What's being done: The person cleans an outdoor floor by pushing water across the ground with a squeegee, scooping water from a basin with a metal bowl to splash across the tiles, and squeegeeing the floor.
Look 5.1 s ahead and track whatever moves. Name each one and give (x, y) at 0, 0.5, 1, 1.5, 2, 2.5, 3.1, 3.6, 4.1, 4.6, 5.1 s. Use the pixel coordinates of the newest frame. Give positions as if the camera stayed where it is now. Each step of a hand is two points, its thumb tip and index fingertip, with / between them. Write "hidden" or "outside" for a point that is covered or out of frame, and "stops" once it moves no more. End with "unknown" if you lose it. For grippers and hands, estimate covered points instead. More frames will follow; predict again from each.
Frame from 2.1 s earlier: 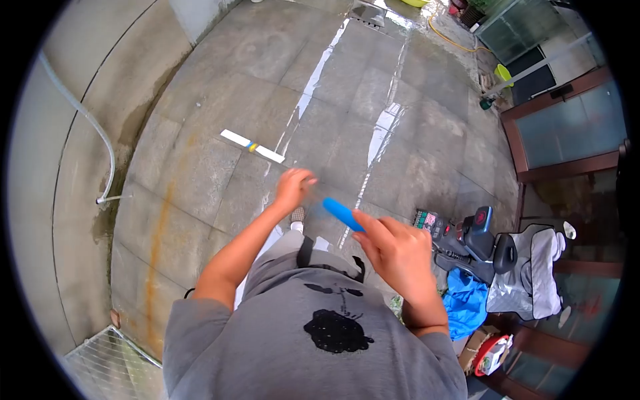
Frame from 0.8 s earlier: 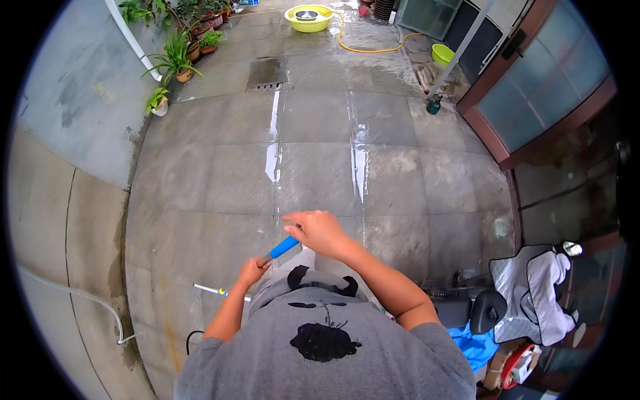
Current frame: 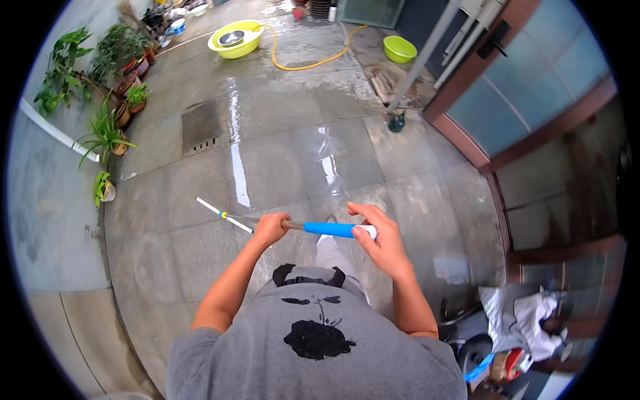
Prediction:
long squeegee with blue grip: (280, 223) (272, 127) (267, 55) (271, 20) (250, 13) (224, 12) (211, 17) (227, 32) stops
stainless steel bowl: (231, 39) (231, 39) (231, 39) (231, 39) (231, 39) (231, 39) (231, 39) (230, 39) (242, 39) (249, 43) (242, 46)
left hand: (289, 224)/(289, 220) (272, 140)/(270, 137) (271, 67)/(268, 68) (271, 31)/(269, 31) (254, 23)/(252, 23) (227, 11)/(225, 11) (222, 27)/(222, 31) (228, 42)/(224, 47) (233, 46)/(229, 49) (234, 50)/(234, 53) (227, 47)/(227, 48)
right hand: (354, 230)/(354, 206) (315, 61)/(309, 56) (296, 4)/(293, 2) outside outside outside (237, 2)/(239, 2) (251, 15)/(251, 14) (240, 28)/(240, 27) (248, 32)/(250, 33) (247, 34)/(248, 37)

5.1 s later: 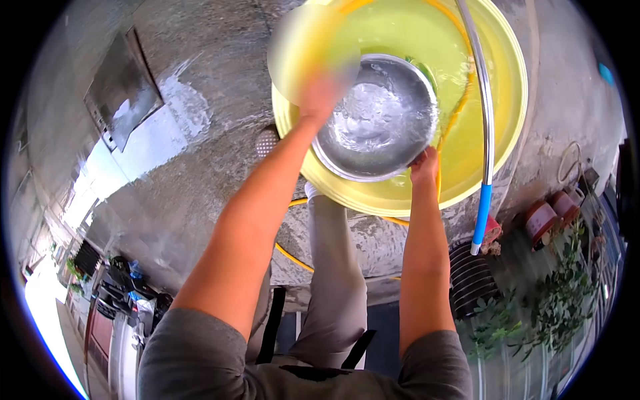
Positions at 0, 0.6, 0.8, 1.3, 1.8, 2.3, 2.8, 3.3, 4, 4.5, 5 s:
stainless steel bowl: (373, 118) (397, 166) (291, 175) (65, 290) (76, 230) (313, 155) (372, 147) (379, 125) (203, 170) (40, 269) (77, 212)
left hand: (338, 79)/(329, 82) (239, 159)/(252, 159) (161, 186)/(179, 192) (83, 282)/(84, 279) (73, 253)/(74, 246) (190, 121)/(200, 101) (331, 98)/(329, 100) (322, 97)/(323, 100) (146, 204)/(152, 203) (58, 264)/(59, 263) (67, 255)/(69, 247)
right hand: (432, 144)/(423, 142) (505, 209)/(490, 197) (363, 305)/(362, 220) (42, 286)/(43, 282) (52, 208)/(59, 200) (396, 200)/(384, 185) (421, 175)/(416, 170) (435, 149)/(427, 141) (125, 201)/(135, 184) unknown

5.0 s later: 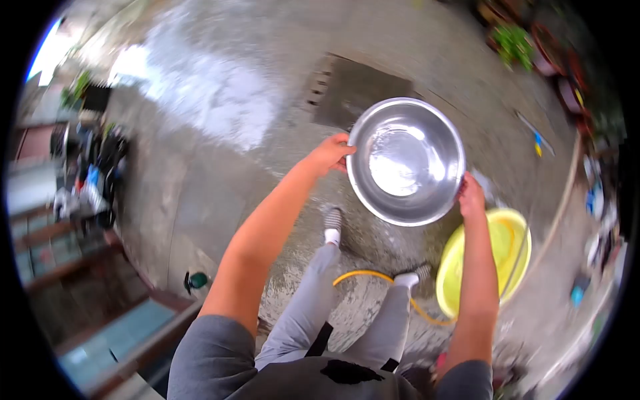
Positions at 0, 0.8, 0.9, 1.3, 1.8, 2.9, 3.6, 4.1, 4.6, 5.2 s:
stainless steel bowl: (405, 161) (478, 279) (475, 280) (468, 270) (464, 261) (292, 197) (327, 215) (446, 246) (465, 277) (453, 276)
left hand: (356, 148)/(356, 146) (482, 267)/(480, 266) (484, 266)/(481, 266) (471, 257)/(468, 255) (471, 236)/(468, 237) (308, 224)/(316, 217) (283, 227)/(286, 225) (412, 237)/(412, 235) (452, 256)/(453, 258) (464, 250)/(463, 254)
right hand: (465, 172)/(459, 171) (469, 305)/(469, 304) (468, 303)/(468, 303) (461, 293)/(460, 292) (460, 286)/(461, 282) (245, 224)/(248, 218) (385, 191)/(381, 189) (484, 254)/(479, 254) (484, 295)/(482, 294) (458, 300)/(457, 300)

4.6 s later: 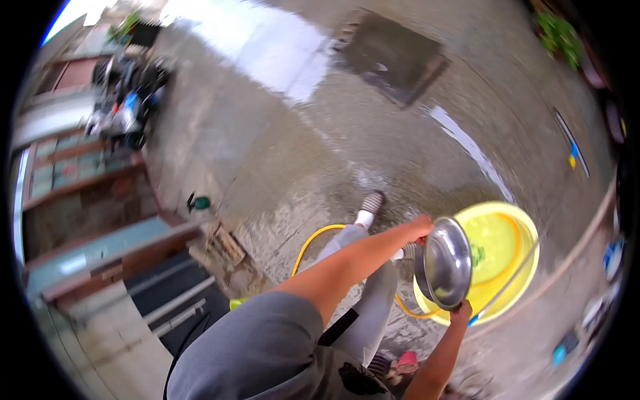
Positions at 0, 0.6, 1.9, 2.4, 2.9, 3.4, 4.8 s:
long squeegee with blue grip: (534, 248) (534, 248) (534, 248) (534, 248) (534, 248) (534, 248) (404, 232)
stainless steel bowl: (444, 263) (431, 263) (355, 148) (263, 115) (419, 206) (451, 267) (486, 278)
left hand: (432, 228)/(432, 231) (458, 237)/(456, 242) (321, 187)/(327, 185) (219, 148)/(224, 147) (368, 179)/(366, 183) (447, 259)/(444, 259) (409, 309)/(432, 302)
right hand: (462, 298)/(460, 296) (438, 296)/(437, 295) (357, 123)/(363, 117) (275, 91)/(284, 89) (446, 248)/(442, 250) (459, 336)/(474, 343) outside

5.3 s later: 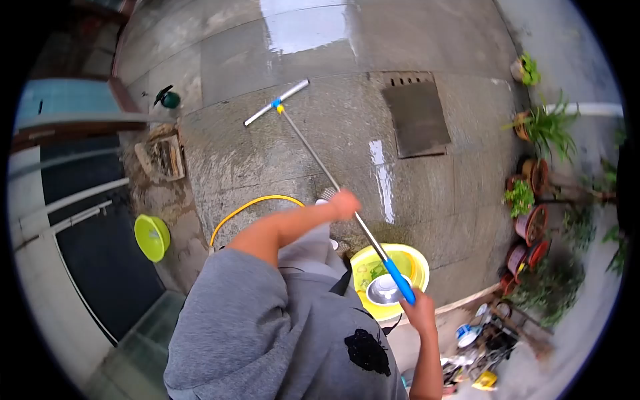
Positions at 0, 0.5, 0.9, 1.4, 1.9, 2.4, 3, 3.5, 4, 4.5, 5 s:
long squeegee with blue grip: (337, 187) (326, 154) (290, 136) (328, 58) (258, 28) (269, 6) outside (162, 23) (156, 9) outside outside
left hand: (349, 212)/(349, 210) (334, 170)/(332, 166) (280, 131)/(280, 130) (310, 31)/(310, 29) (250, 12)/(248, 10) outside outside (162, 7)/(161, 5) outside outside outside
right hand: (400, 300)/(408, 294) (412, 251)/(421, 233) (347, 141)/(344, 121) outside outside outside outside outside outside unknown

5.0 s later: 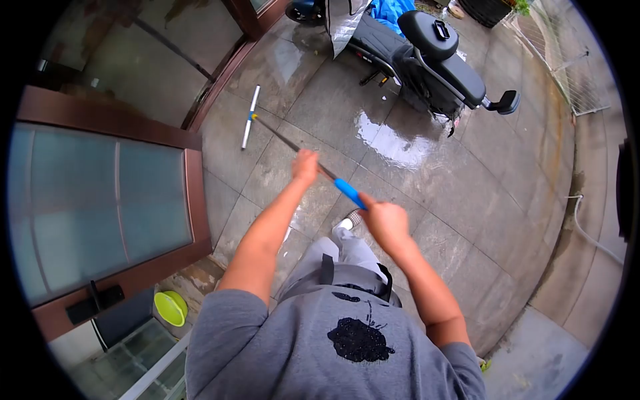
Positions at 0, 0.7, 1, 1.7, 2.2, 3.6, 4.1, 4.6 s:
long squeegee with blue grip: (305, 156) (368, 97) (310, 65) (386, 119) (378, 107) (470, 280) (516, 190) (492, 298)
left hand: (313, 164)/(315, 160) (392, 131)/(398, 126) (318, 87)/(317, 89) (399, 163)/(402, 162) (371, 140)/(376, 142) (439, 294)/(441, 296) (494, 194)/(497, 191) (463, 314)/(463, 314)
right hand: (361, 215)/(362, 198) (466, 150)/(466, 129) (355, 94)/(360, 85) (467, 199)/(473, 189) (431, 168)/(437, 159) (461, 353)/(465, 350) (513, 228)/(514, 230) (503, 344)/(500, 346)

